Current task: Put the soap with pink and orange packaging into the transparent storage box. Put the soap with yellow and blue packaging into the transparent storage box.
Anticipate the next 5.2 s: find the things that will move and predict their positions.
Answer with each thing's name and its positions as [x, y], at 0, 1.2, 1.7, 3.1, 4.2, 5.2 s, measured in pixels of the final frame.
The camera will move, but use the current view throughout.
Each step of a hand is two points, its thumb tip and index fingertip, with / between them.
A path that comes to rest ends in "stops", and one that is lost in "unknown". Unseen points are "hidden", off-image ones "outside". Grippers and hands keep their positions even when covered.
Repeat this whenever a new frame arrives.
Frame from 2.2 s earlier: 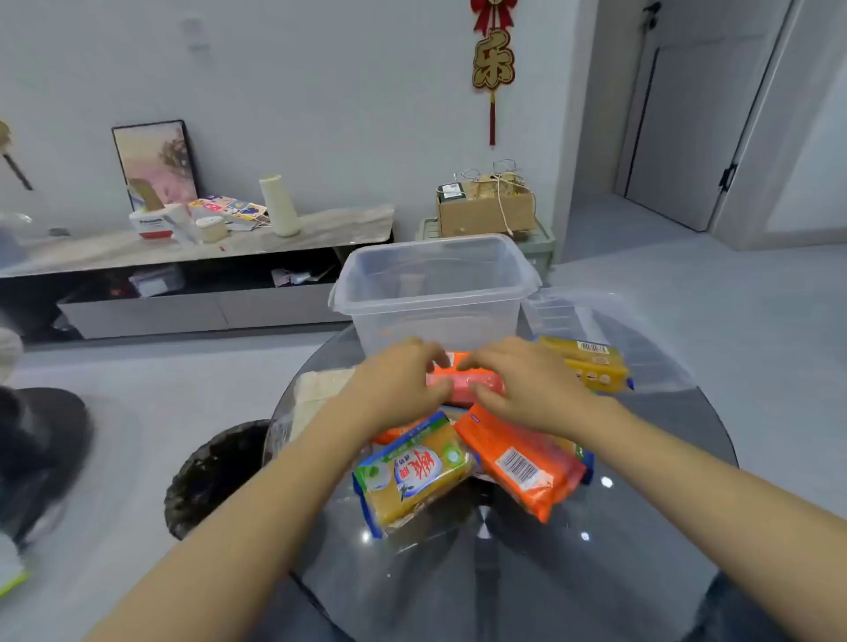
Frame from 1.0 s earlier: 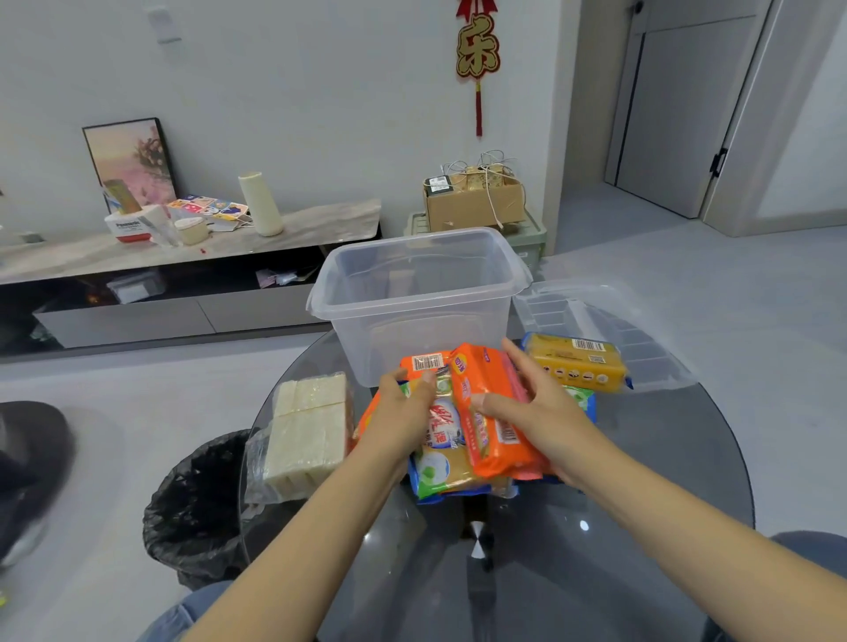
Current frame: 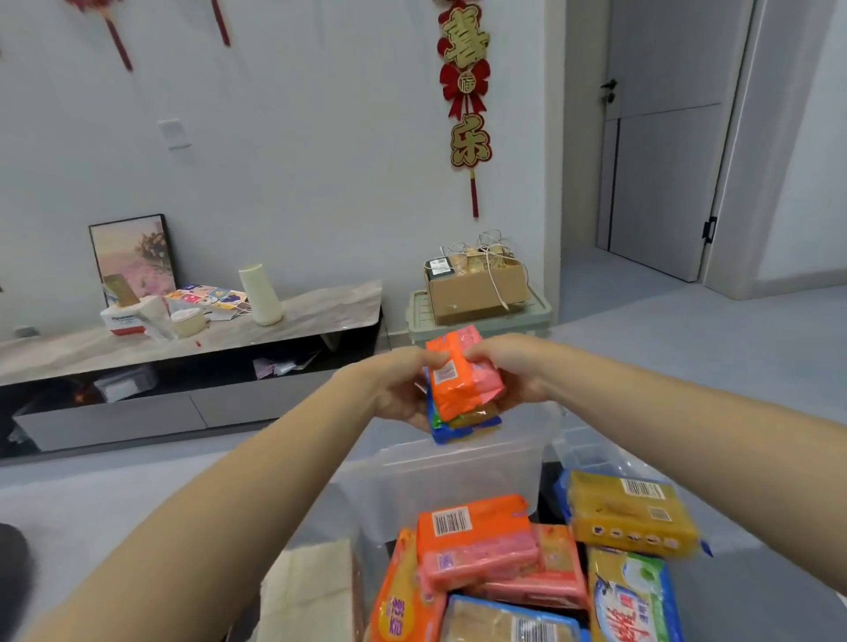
orange and pink soap pack: [462, 373] [493, 451] stops
orange and pink soap pack: [476, 540] [476, 540] [497, 541] [497, 568] [430, 427] [452, 494]
yellow soap pack with blue ends: [631, 514] [631, 514] [631, 514] [547, 559] [432, 385] [445, 434]
left hand: [453, 360]/[453, 380] [456, 378]/[459, 383] [481, 528]/[483, 501] [550, 525]/[557, 532] [416, 370]/[411, 390] [423, 453]/[434, 470]
right hand: [465, 362]/[457, 371] [484, 368]/[475, 376] [521, 524]/[495, 487] [550, 510]/[524, 526] [440, 382]/[435, 377] [440, 409]/[445, 421]

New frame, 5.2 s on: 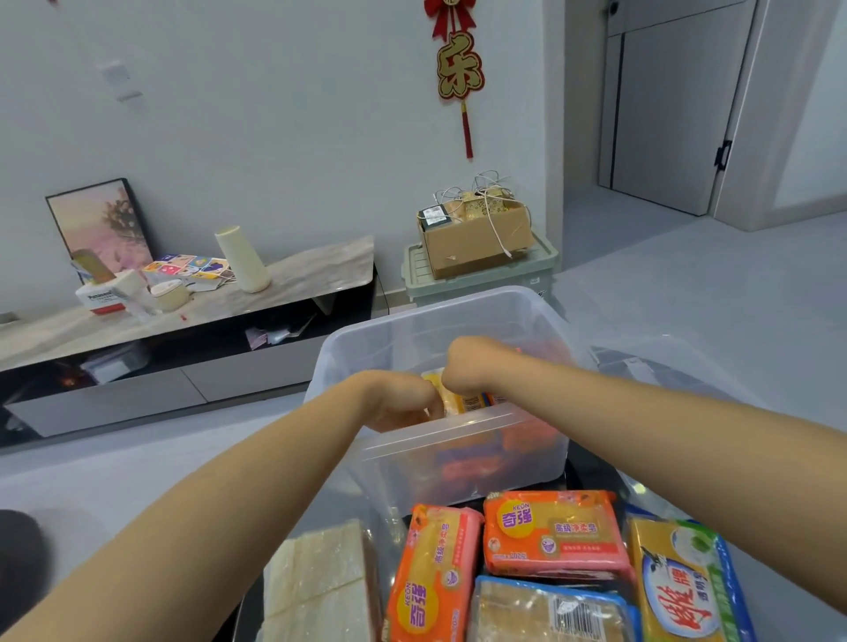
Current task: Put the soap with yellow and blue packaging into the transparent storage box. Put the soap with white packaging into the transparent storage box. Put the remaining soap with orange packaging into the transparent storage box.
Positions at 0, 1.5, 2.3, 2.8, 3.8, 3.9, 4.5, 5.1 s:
yellow soap pack with blue ends: [457, 400] [452, 430] stops
white soap pack: [320, 589] outside [393, 359] [400, 406] [409, 518] stops
orange soap pack with yellow logo: [433, 577] [433, 577] [433, 577] [433, 577] [433, 577] [433, 577] [435, 602] [419, 414]
orange soap pack with yellow logo: [555, 533] [555, 533] [555, 533] [555, 533] [555, 533] [555, 533] [546, 554] [558, 410]
left hand: [433, 423]/[447, 440] [285, 641]/[280, 615] [393, 319]/[407, 330] [384, 351]/[388, 388] [451, 490]/[467, 469] [468, 530]/[457, 511] [501, 597]/[429, 544] [420, 383]/[427, 370]
right hand: [450, 373]/[456, 386] outside/[299, 591] [390, 319]/[384, 298] [402, 383]/[408, 369] [528, 484]/[487, 476] [526, 516]/[495, 491] [523, 589]/[524, 513] [545, 380]/[541, 352]

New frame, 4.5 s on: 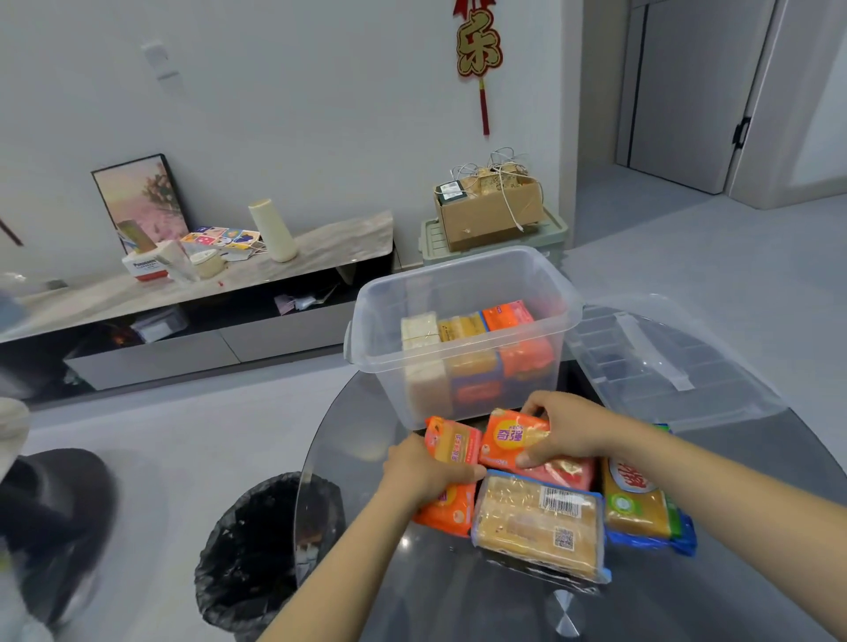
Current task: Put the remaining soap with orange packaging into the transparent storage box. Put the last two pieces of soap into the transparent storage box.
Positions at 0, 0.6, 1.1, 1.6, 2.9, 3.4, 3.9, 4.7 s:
orange soap pack with yellow logo: [450, 475] [445, 321] [465, 302] [471, 318] [493, 346] stops
orange soap pack with yellow logo: [536, 449] [548, 326] [509, 280] [507, 313] [543, 335] stops
tan soap pack with blue edge and barcode: [539, 526] [539, 526] [539, 526] [539, 526] [554, 533] [547, 539] [495, 505] [461, 303]
yellow soap pack with blue and green edge: [643, 492] [643, 492] [643, 492] [643, 492] [643, 484] [636, 486] [603, 497] [516, 282]
left hand: [500, 468]/[445, 446] [443, 304]/[448, 298] [464, 298]/[466, 293] [451, 323]/[461, 325] [548, 519]/[558, 471] [552, 550]/[535, 493] [528, 496]/[490, 476] [452, 300]/[449, 304]
right hand: [517, 469]/[521, 423] [536, 303]/[535, 285] [507, 260]/[507, 261] [514, 302]/[512, 315] [589, 470]/[609, 410] [576, 486]/[641, 411] [576, 490]/[598, 441] [506, 270]/[514, 262]

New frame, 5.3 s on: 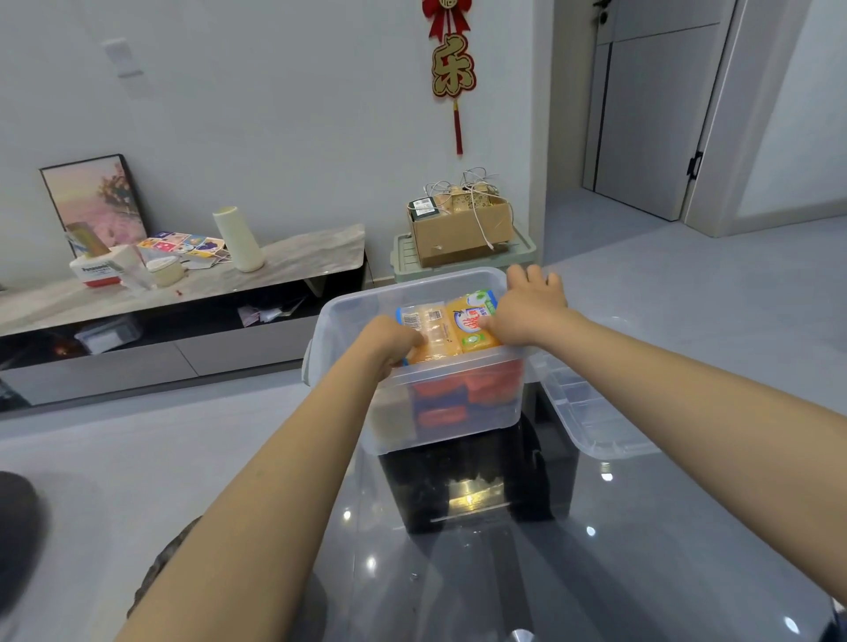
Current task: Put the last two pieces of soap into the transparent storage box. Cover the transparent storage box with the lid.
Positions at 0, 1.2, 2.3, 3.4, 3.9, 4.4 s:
transparent box lid: [602, 394] [602, 394] [607, 221] [429, 319] stops
left hand: [424, 342]/[414, 343] [606, 441]/[605, 429] [608, 195]/[568, 170] [361, 310]/[307, 325] [342, 327]/[310, 337] [350, 322]/[306, 312]
right hand: [476, 314]/[501, 286] [641, 442]/[627, 436] [665, 188]/[703, 194] [503, 273]/[490, 274] [504, 276]/[510, 273] [509, 291]/[520, 300]

